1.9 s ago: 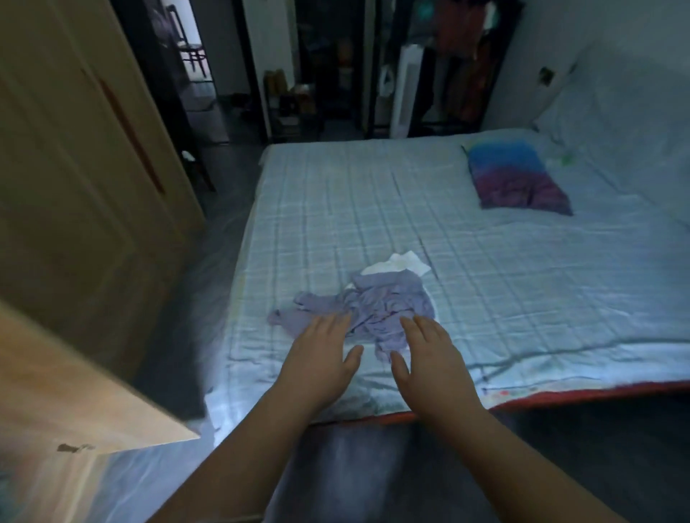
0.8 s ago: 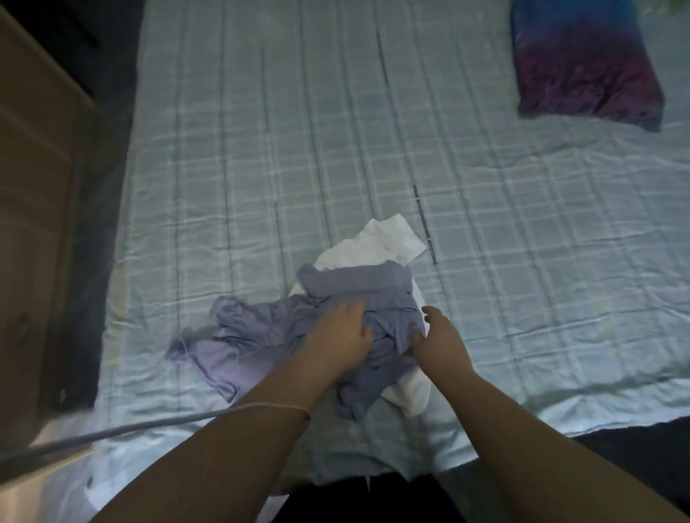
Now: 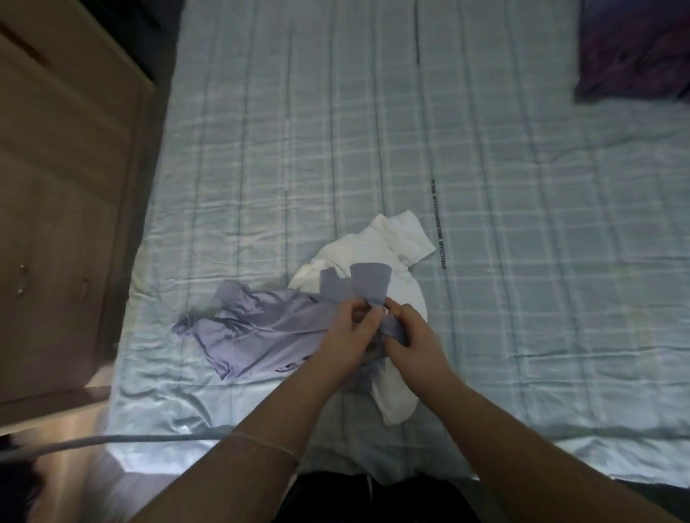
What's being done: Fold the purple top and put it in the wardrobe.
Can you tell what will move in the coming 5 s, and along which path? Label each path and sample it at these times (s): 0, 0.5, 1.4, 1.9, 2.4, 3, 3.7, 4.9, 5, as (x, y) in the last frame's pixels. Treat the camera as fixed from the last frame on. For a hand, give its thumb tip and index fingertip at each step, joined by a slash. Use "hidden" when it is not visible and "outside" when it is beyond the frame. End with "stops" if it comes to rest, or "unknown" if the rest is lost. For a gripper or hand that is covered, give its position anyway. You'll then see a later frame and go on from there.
purple polo shirt: (302, 327) (272, 344) outside outside outside outside outside outside outside
left hand: (376, 309)/(376, 311) (216, 351)/(228, 350) unknown
right hand: (386, 336)/(378, 319) (359, 350)/(331, 334) outside unknown

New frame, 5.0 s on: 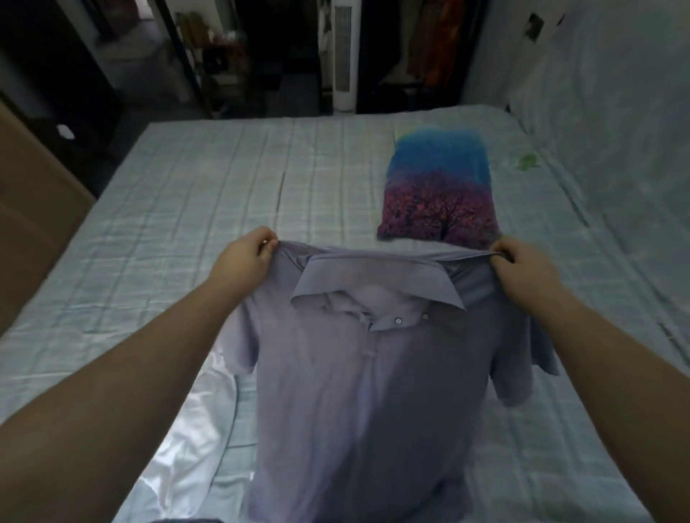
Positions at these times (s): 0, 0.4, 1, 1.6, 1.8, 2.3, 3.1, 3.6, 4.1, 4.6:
purple polo shirt: (369, 394) (361, 369) (360, 363) (364, 381) (364, 378) (358, 366) (361, 370) (362, 387) (370, 386) (370, 386)
left hand: (273, 241)/(273, 247) (300, 251)/(298, 256) (313, 262)/(312, 251) (340, 292)/(339, 280) (327, 317)/(326, 306) (284, 463)/(277, 434) (255, 511)/(251, 517) outside (279, 452)/(278, 446) (385, 348)/(387, 335)
right hand: (492, 255)/(489, 259) (430, 259)/(429, 263) (395, 271)/(394, 259) (386, 291)/(390, 278) (396, 317)/(398, 307) (437, 461)/(440, 442) (474, 505)/(478, 516) outside (444, 463)/(443, 445) (440, 354)/(438, 348)

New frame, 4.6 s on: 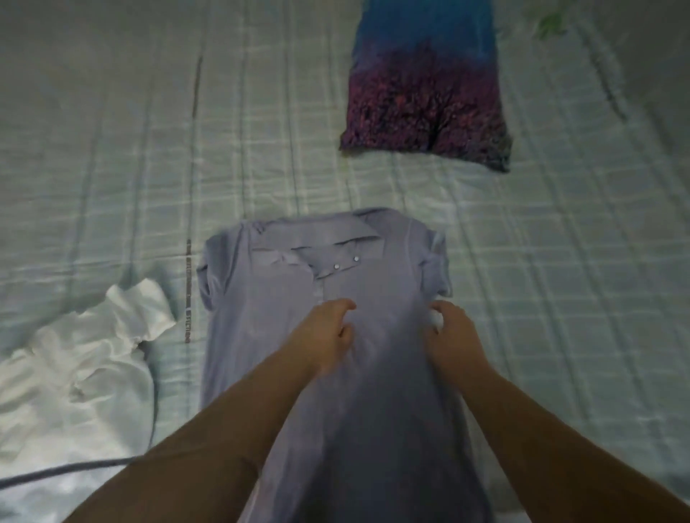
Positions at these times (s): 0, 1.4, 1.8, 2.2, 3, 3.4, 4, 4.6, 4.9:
purple polo shirt: (340, 372) (328, 333) (327, 339) (329, 329) (313, 344) (266, 341) (243, 330) (239, 345) (247, 351)
left hand: (349, 323)/(352, 302) (464, 312)/(462, 307) (467, 315)/(466, 309) (414, 302)/(407, 309) (278, 318)/(277, 307) (187, 316)/(181, 301) (178, 297)/(168, 303) (149, 330)/(130, 338) (159, 325)/(162, 334)
right hand: (427, 324)/(424, 315) (498, 254)/(494, 257) (494, 251)/(490, 258) (439, 224)/(439, 227) (318, 271)/(308, 262) (203, 270)/(195, 271) (192, 248)/(188, 251) (159, 258)/(145, 256) (173, 265)/(156, 262)

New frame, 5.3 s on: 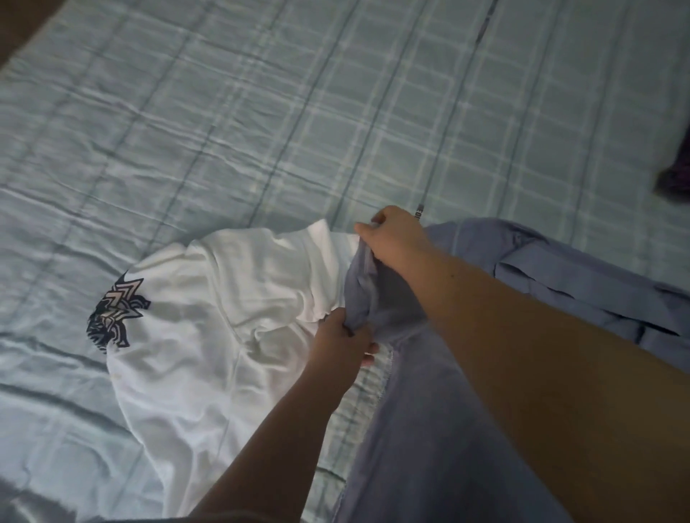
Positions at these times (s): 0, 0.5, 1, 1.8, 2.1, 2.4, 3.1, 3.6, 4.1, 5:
purple polo shirt: (469, 421) (516, 420) (530, 442) (526, 450) (520, 441) (545, 457) (622, 434) (551, 352) (557, 337) (554, 330)
left hand: (368, 330)/(364, 333) (400, 340)/(400, 336) (433, 405)/(445, 366) outside outside outside (467, 312)/(477, 311) (455, 194)/(455, 194) (499, 218)/(497, 204) (409, 347)/(396, 319)
right hand: (363, 225)/(370, 228) (472, 218)/(467, 229) (525, 326)/(517, 311) outside outside outside outside outside outside outside

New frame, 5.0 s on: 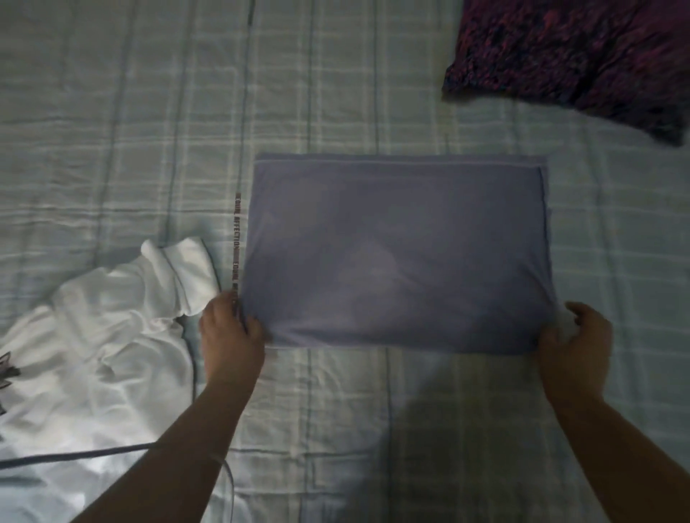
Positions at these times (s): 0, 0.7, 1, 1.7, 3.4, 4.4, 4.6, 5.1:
purple polo shirt: (397, 253) (398, 250) (400, 274) (414, 367) (433, 341) (308, 382) (307, 382) (302, 389)
left hand: (252, 319)/(236, 300) (243, 317)/(238, 313) (235, 357)/(230, 353) (248, 471)/(237, 478) (559, 304)/(543, 288) (255, 305)/(243, 301) (236, 347)/(229, 330) (252, 445)/(239, 442)
right hand: (546, 324)/(560, 313) (547, 340)/(546, 340) (556, 371)/(557, 368) (571, 495)/(569, 478) (563, 485)/(576, 437) (225, 483)/(238, 422) (240, 475)/(239, 441) (294, 322)/(281, 313)

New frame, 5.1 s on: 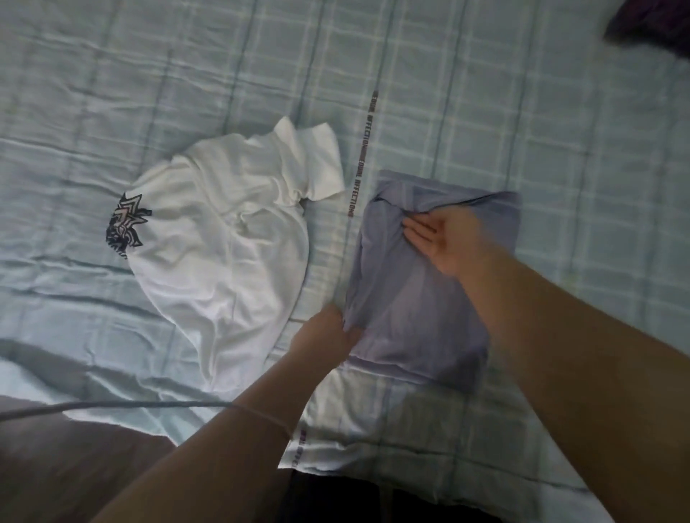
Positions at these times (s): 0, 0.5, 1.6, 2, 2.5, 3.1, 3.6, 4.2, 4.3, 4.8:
purple polo shirt: (426, 283) (427, 276) (440, 291) (453, 242) (451, 233) (443, 240) (443, 243) (677, 419) outside hidden
left hand: (359, 325)/(342, 323) (359, 342)/(342, 345) (355, 336)/(346, 315) (377, 191)/(389, 195) (425, 251)/(431, 213) (383, 228)/(363, 210) (398, 237)/(373, 245) (488, 389)/(475, 307) outside/(533, 452) unknown
right hand: (425, 223)/(413, 212) (441, 264)/(442, 256) (519, 371)/(521, 354) (539, 227)/(532, 221) (476, 249)/(485, 223) (506, 249)/(520, 243) (495, 256)/(498, 265) outside outside unknown

